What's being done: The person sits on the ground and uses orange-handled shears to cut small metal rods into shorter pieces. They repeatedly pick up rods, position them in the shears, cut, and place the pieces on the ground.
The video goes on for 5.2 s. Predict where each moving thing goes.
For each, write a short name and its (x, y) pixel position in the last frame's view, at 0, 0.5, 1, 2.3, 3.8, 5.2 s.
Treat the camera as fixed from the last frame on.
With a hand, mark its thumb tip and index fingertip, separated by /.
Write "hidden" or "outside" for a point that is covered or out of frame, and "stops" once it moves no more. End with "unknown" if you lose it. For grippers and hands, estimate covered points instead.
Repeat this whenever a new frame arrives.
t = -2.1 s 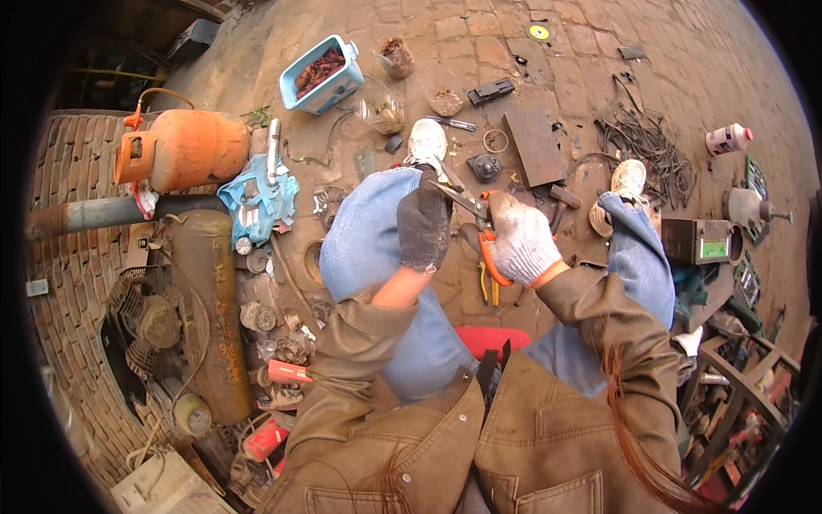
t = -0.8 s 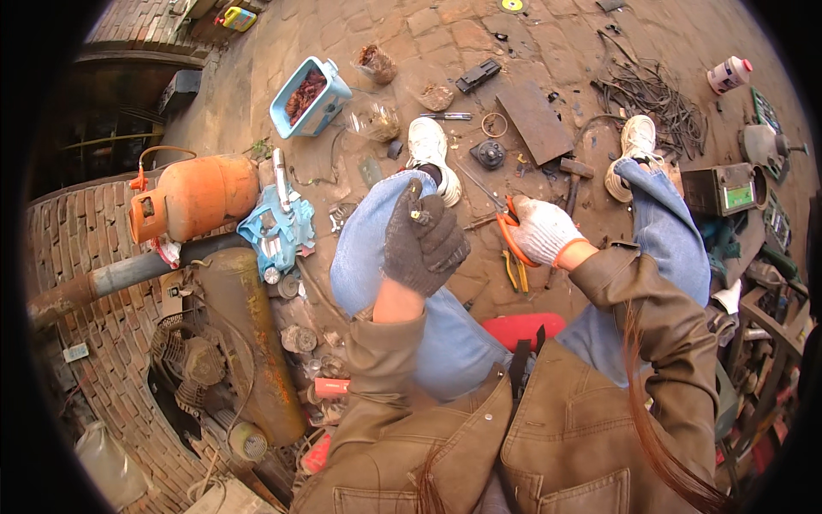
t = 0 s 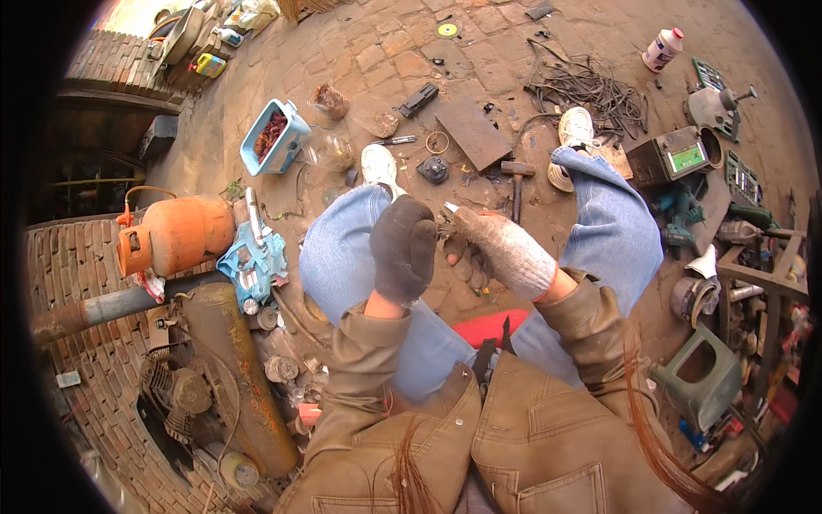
rusty hammer: (518, 185) (518, 185) (518, 185) (518, 185) (490, 158) (558, 155)
small black component with metal pins: (444, 225) (506, 309) (490, 191) (481, 158) hidden hidden
left hand: (424, 221)/(426, 224) (498, 280)/(496, 274) (499, 209)/(485, 191) (457, 224)/(459, 190) (443, 232)/(431, 190) (411, 234)/(402, 198)
right hand: (463, 208)/(451, 246) (511, 305)/(502, 308) (510, 191)/(505, 186) (489, 157)/(505, 161) (494, 160)/(498, 171) (517, 160)/(518, 169)

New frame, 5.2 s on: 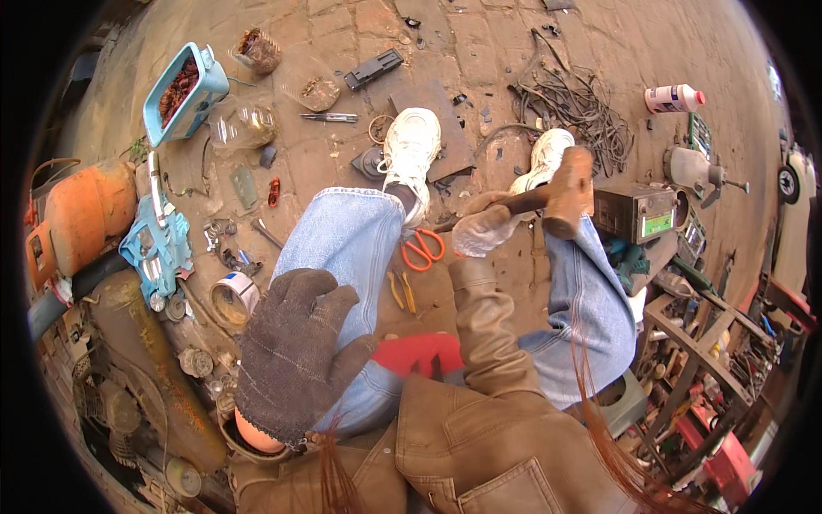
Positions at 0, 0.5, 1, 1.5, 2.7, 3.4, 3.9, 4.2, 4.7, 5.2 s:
rusty hammer: (537, 199) (565, 176) (553, 155) (506, 150) (487, 212) (498, 232) (520, 275) stops
small black component with metal pins: hidden hidden hidden hidden hidden (450, 142) (485, 329) (512, 336) (535, 356) (527, 367)
left hand: (360, 346)/(350, 300) (357, 347)/(345, 302) (352, 346)/(342, 302) (346, 336)/(331, 296) (353, 321)/(344, 288) (360, 306)/(353, 267) (493, 290)/(474, 304) (530, 288)/(507, 302) (533, 327)/(506, 321) (521, 367)/(526, 351)
right hand: (487, 193)/(481, 195) (517, 199)/(493, 202) (515, 189)/(493, 199) (487, 186)/(470, 201) (466, 227)/(467, 236) (444, 152)/(454, 145) (486, 347)/(478, 313) (520, 344)/(518, 321) (555, 372)/(546, 341) (515, 375)/(517, 351)

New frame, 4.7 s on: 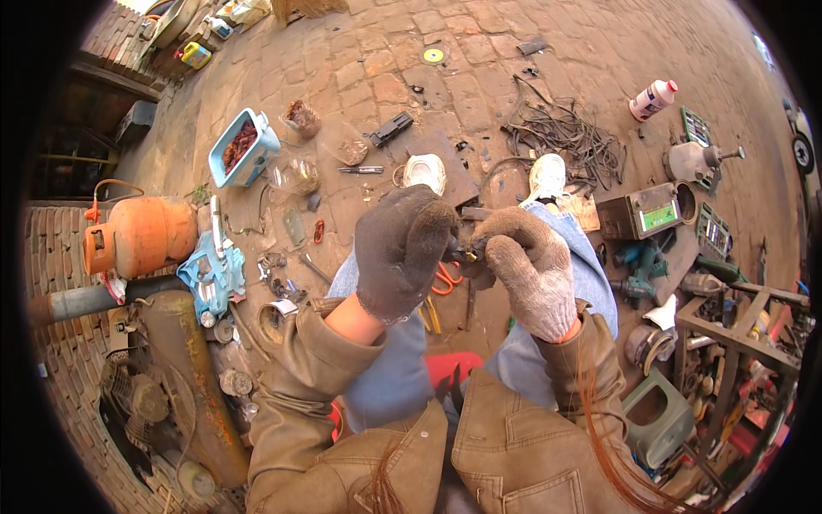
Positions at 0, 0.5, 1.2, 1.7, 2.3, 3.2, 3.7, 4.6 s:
small black component with metal pins: (465, 253) (472, 278) (450, 285) (438, 229) (429, 214) (459, 248) (462, 244) (463, 217)
left hand: (443, 214)/(444, 234) (462, 271)/(455, 247) (445, 300)/(424, 266) (416, 175)/(436, 206) (414, 173)/(436, 173) (474, 253)/(483, 236) (463, 199)/(476, 234) (452, 179)/(463, 224)
right hand: (481, 262)/(477, 247) (470, 294)/(470, 275) (460, 268)/(450, 279) (459, 232)/(458, 229) (435, 263)/(455, 249) (460, 273)/(473, 270) (471, 256)/(480, 221) (485, 216)/(477, 220)

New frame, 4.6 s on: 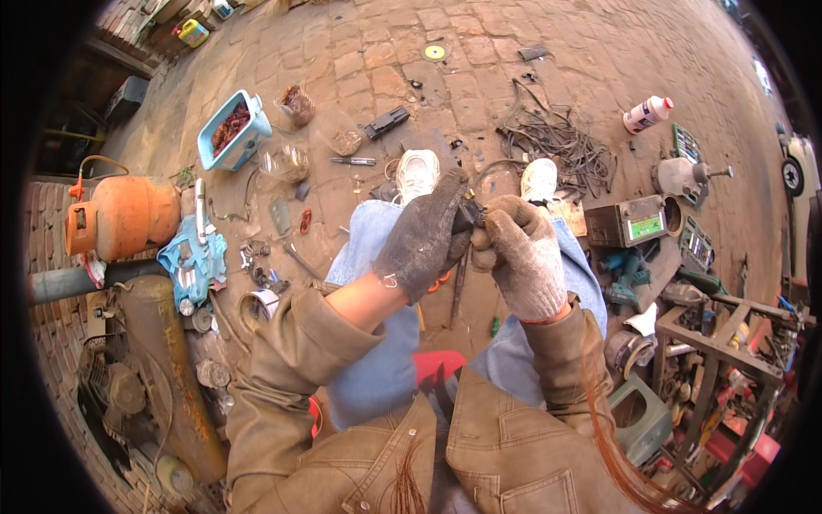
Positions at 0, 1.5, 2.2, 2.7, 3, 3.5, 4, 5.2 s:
orange-handled shears: (439, 280) (439, 280) (439, 280) (439, 280) (439, 280) (439, 280) (439, 280) (413, 272)
small black component with metal pins: (471, 213) (471, 236) (483, 224) (489, 249) (494, 244) (496, 248) hidden (361, 152)
left hand: (465, 174)/(471, 219) (460, 233)/(471, 201) (487, 222)/(489, 184) (476, 242)/(500, 195) (481, 226)/(505, 192) (479, 241)/(487, 219) (478, 270)/(468, 251) (357, 162)/(380, 174)
right hand: (494, 214)/(484, 217) (464, 274)/(460, 255) (495, 271)/(480, 270) (487, 276)/(516, 282) (492, 263)/(497, 248) (504, 229)/(465, 256) (487, 225)/(453, 263) (426, 280)/(432, 273)

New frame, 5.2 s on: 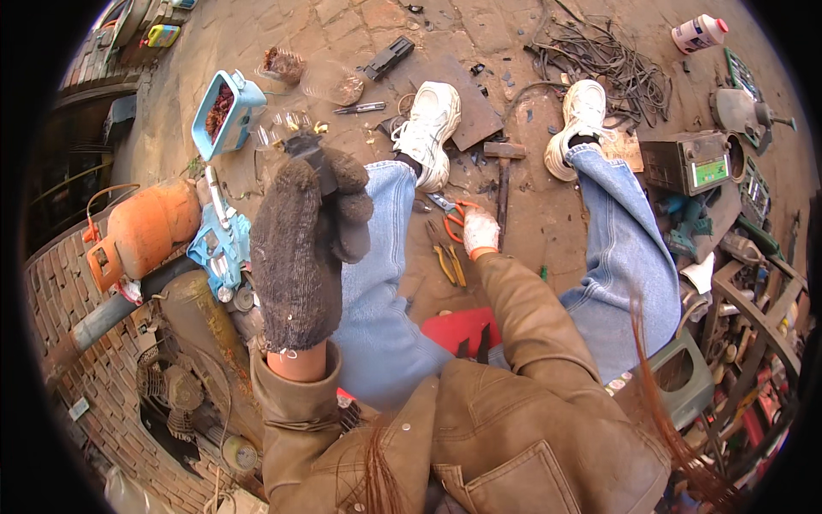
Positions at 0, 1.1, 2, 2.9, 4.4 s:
orange-handled shears: (452, 213) (499, 231) (452, 248) (476, 206) (401, 246)
small black component with metal pins: (304, 146) (425, 213) (360, 189) (409, 162) (334, 177)
left hand: (297, 168)/(345, 163) (431, 245)/(436, 212) (359, 201)/(344, 171) (382, 153)/(387, 142) (346, 180)/(324, 156)
right hand: (465, 224)/(472, 216) (520, 261)/(518, 202) (460, 268)/(467, 229) (478, 227)/(467, 204) (376, 293)/(398, 244)

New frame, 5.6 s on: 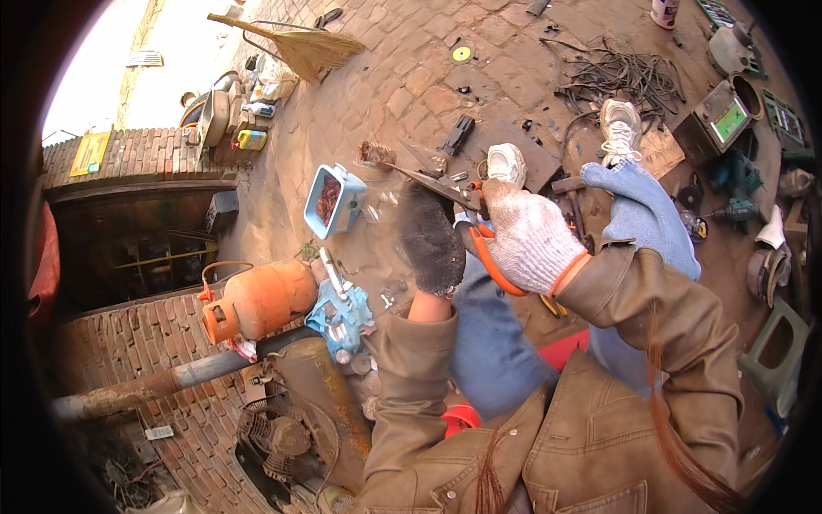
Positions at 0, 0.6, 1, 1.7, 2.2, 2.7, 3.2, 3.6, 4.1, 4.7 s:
orange-handled shears: (473, 208) (472, 200) (482, 220) (494, 247) (478, 216) (484, 202) (512, 153) (511, 181) (504, 229) (506, 234)
small black component with metal pins: (424, 184) (439, 205) (426, 185) (435, 203) (424, 197) (425, 209) (469, 215) (447, 191) (438, 188) (448, 192)
left hand: (441, 197)/(415, 171) (403, 178)/(430, 197) (417, 191)/(432, 182) (432, 211)/(435, 222) (396, 186)/(419, 217) (398, 188)/(420, 207) (457, 199)/(475, 215) (417, 196)/(452, 209) (429, 198)/(438, 201) (448, 202)/(450, 200)
right hand: (476, 228)/(489, 199) (481, 225)/(493, 188) (475, 233)/(488, 205) (473, 277)/(495, 295) (485, 247)/(500, 205) (474, 237)/(500, 186) (483, 202)/(489, 216) (494, 222)/(512, 201) (497, 260)/(512, 245) (495, 251)/(522, 280)

